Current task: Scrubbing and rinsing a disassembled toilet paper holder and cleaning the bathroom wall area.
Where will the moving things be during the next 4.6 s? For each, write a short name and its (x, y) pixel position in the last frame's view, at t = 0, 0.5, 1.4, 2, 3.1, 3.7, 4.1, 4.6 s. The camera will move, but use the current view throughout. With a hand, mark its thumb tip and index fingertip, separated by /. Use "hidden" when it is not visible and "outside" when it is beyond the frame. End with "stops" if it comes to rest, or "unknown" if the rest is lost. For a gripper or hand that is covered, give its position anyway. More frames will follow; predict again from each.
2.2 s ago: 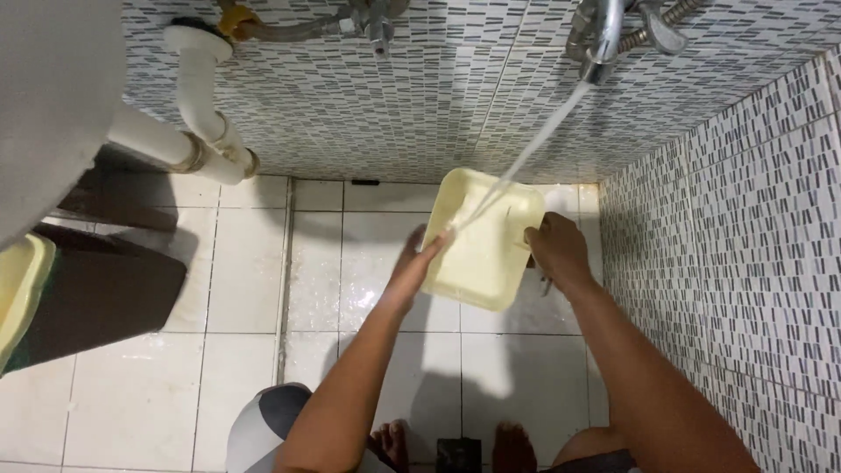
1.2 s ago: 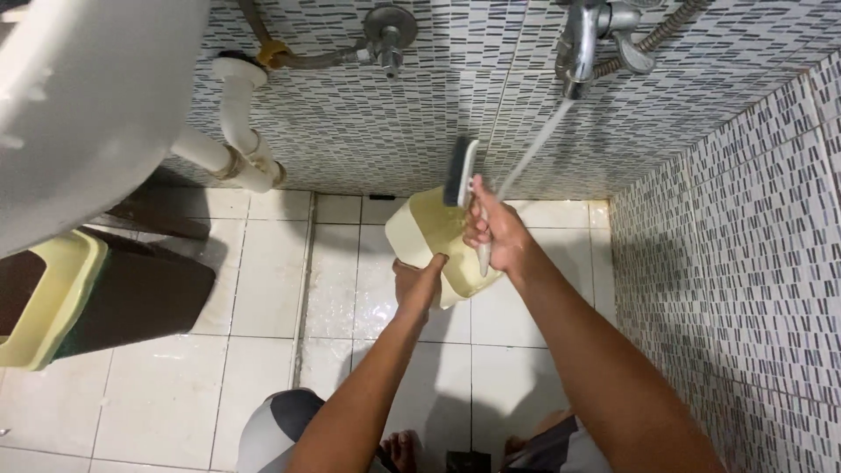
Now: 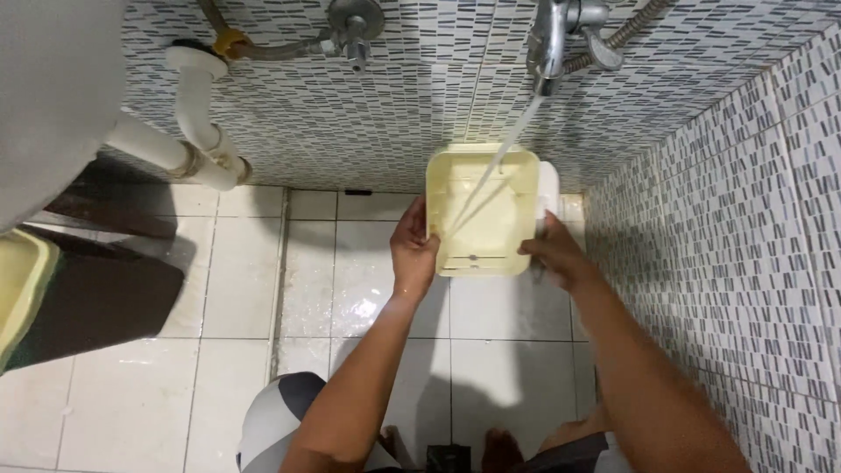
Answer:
cream plastic holder body: (482, 210) (434, 245) (465, 313) (499, 292) outside outside stops
cream holder cover with grey flap and drawer: hidden outside outside (104, 185) outside outside (438, 358) (514, 242)
white scrub brush with grey bristles: (547, 197) (497, 239) hidden hidden outside (198, 334) (586, 272) (646, 173)
left hand: (442, 236)/(427, 194) (421, 244)/(379, 221) outside/(172, 404) outside unknown
right hand: (520, 249)/(527, 209) (471, 257)/(490, 269) (535, 370)/(516, 374) (658, 439)/(606, 402) outside outside (513, 349)/(552, 327) (596, 225)/(617, 212)

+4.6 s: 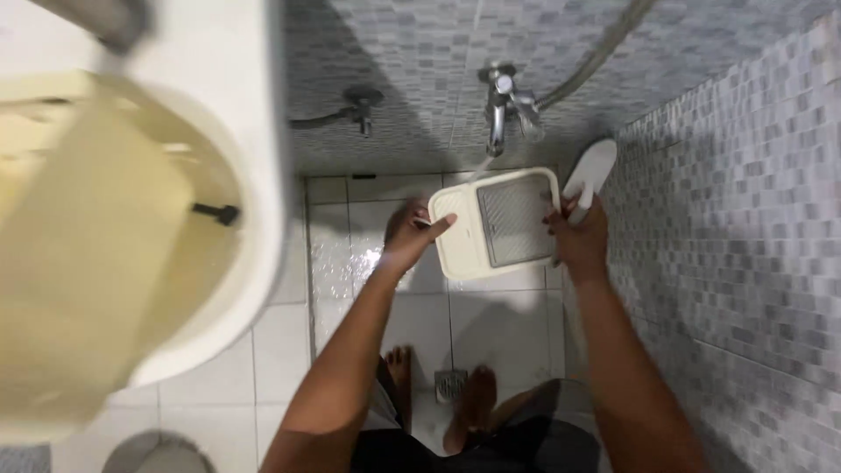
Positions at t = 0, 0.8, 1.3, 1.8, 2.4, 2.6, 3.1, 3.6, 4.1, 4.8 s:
cream holder cover with grey flap and drawer: (495, 223) (466, 192) (449, 201) (457, 208) (454, 239) (441, 231) (417, 219) (422, 211) (484, 204) (471, 218)
white scrub brush with grey bristles: (590, 173) (451, 226) (491, 216) (474, 209) (489, 191) (438, 218) (458, 205) (473, 212) (520, 242) (522, 188)
left hand: (451, 215)/(445, 203) (442, 218)/(446, 208) (421, 218)/(430, 218) (420, 218)/(429, 215) (429, 230)/(433, 224) (415, 228)/(415, 218) (389, 224)/(390, 212) (392, 218)/(396, 209) (451, 227)/(432, 196) (416, 190)/(432, 184)
right hand: (553, 213)/(569, 203) (454, 245)/(470, 214) (436, 257)/(449, 221) (472, 229)/(490, 200) (472, 219)/(489, 192) (444, 234)/(459, 204) (450, 226)/(469, 198) (457, 239)/(472, 209) (504, 226)/(511, 215) (520, 234)/(516, 205)

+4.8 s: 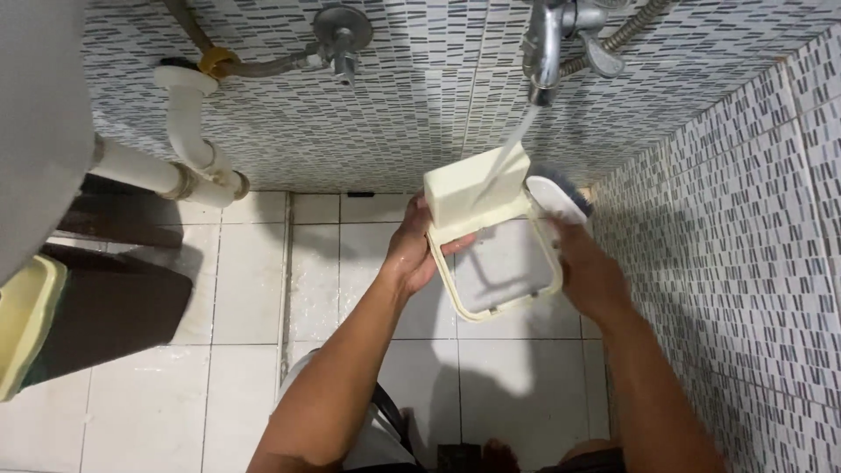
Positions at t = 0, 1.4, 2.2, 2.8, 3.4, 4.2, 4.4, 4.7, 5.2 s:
cream holder cover with grey flap and drawer: (493, 234) (472, 237) (474, 225) (441, 220) (451, 220) (445, 229) (442, 219) (438, 225) (434, 212)
white scrub brush with grey bristles: (559, 198) (532, 208) (485, 261) (469, 270) (487, 250) (484, 231) (482, 226) (483, 243) (474, 270)
left hand: (422, 194)/(443, 191) (469, 254)/(457, 196) (469, 252)/(449, 193) (463, 238)/(438, 186) (477, 239)/(447, 190) (466, 251)/(442, 201) (460, 246)/(431, 188) (467, 259)/(442, 197) (467, 239)/(432, 186)
right hand: (556, 258)/(551, 221) (510, 235)/(528, 235) (477, 254)/(478, 233) (466, 274)/(467, 257) (475, 249)/(468, 247) (501, 253)/(496, 227) (496, 251)/(495, 228) (492, 267)/(495, 245) (475, 273)/(480, 255)

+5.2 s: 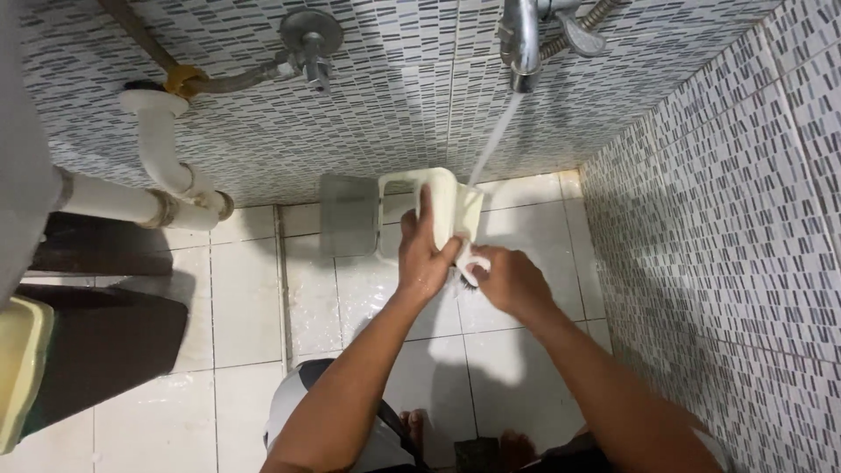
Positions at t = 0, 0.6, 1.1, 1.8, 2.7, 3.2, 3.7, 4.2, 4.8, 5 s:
cream holder cover with grey flap and drawer: (423, 213) (467, 233) (470, 241) (452, 225) (486, 238) (470, 232) (424, 230) (446, 236) (457, 249) (419, 271)
white scrub brush with grey bristles: (469, 267) (487, 224) (511, 211) (455, 257) (556, 203) (529, 206) (505, 208) (481, 210) (556, 235) (503, 210)
left hand: (459, 236)/(418, 187) (482, 241)/(464, 199) (438, 234)/(451, 232) (426, 236)/(419, 227) (443, 235)/(442, 222) (422, 238)/(426, 236) (399, 254)/(402, 229) (407, 254)/(406, 215) (435, 275)/(438, 248) (412, 297)/(408, 282)
right hand: (471, 269)/(474, 251) (480, 241)/(489, 217) (526, 234)/(525, 208) (474, 265)/(470, 235) (520, 231)/(541, 226) (504, 223)/(499, 226) (455, 229)/(487, 220) (474, 241)/(490, 215) (586, 262)/(583, 244) (525, 216)/(526, 165)

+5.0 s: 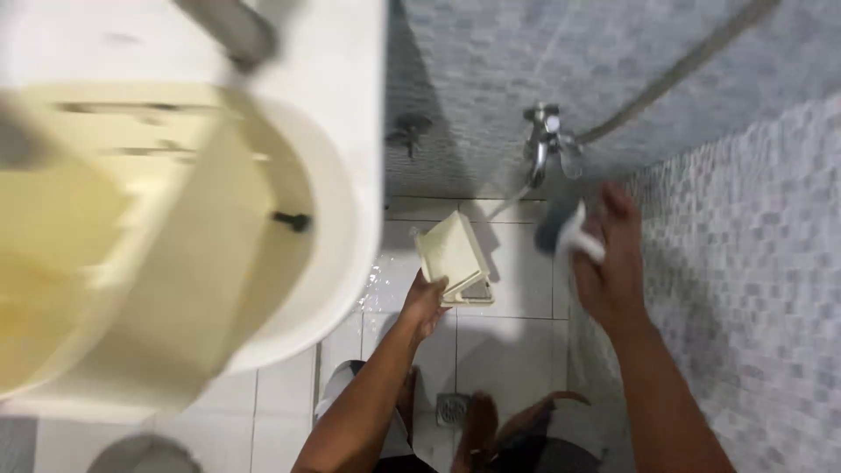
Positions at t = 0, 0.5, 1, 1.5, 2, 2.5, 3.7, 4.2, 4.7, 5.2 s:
cream holder cover with grey flap and drawer: (455, 259) (398, 335) (317, 387) outside outside outside outside outside hidden hidden
white scrub brush with grey bristles: (566, 230) (526, 165) (522, 160) (293, 297) (250, 325) (214, 348) stops
left hand: (446, 281)/(441, 267) (374, 359)/(353, 326) (301, 411)/(287, 376) outside outside outside outside outside unknown
right hand: (586, 240)/(600, 197) (550, 201)/(546, 166) (528, 202)/(525, 175) (254, 389)/(326, 300) outside outside unknown

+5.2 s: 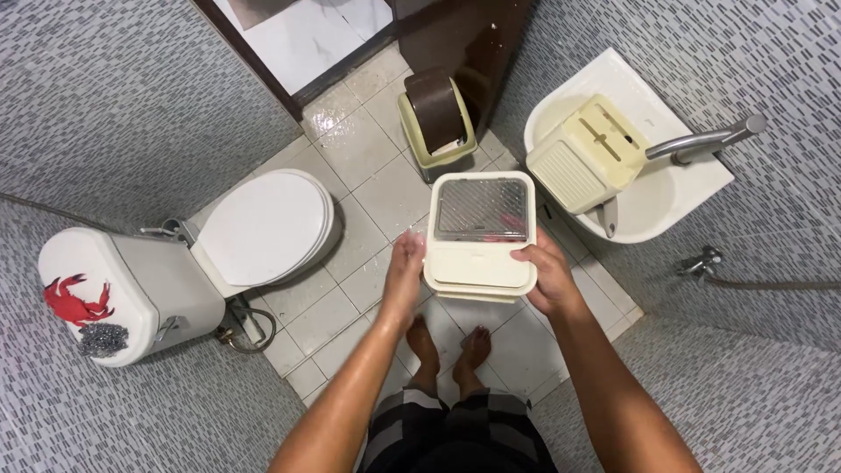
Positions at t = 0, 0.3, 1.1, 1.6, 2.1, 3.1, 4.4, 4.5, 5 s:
cream plastic holder body: (586, 152) (586, 152) (586, 152) (586, 152) (588, 159) (561, 149) (531, 113) (531, 111) (528, 103)
cream holder cover with grey flap and drawer: (481, 236) (467, 229) (480, 222) (531, 182) (485, 121) (392, 63) (367, 92) (367, 92) (370, 102)
left hand: (422, 246)/(404, 223) (444, 238)/(435, 235) (463, 248)/(430, 245) (519, 180)/(527, 129) (466, 102)/(438, 71) (338, 16)/(337, 10) (306, 47)/(313, 44) (302, 44)/(311, 40) (307, 43)/(318, 45)
right hand: (514, 254)/(504, 219) (498, 242)/(493, 220) (513, 216)/(521, 200) (516, 166)/(515, 141) (617, 177)/(604, 208) (631, 147)/(679, 109) (563, 42)/(590, 18) (568, 46)/(594, 20) (588, 78)/(621, 53)

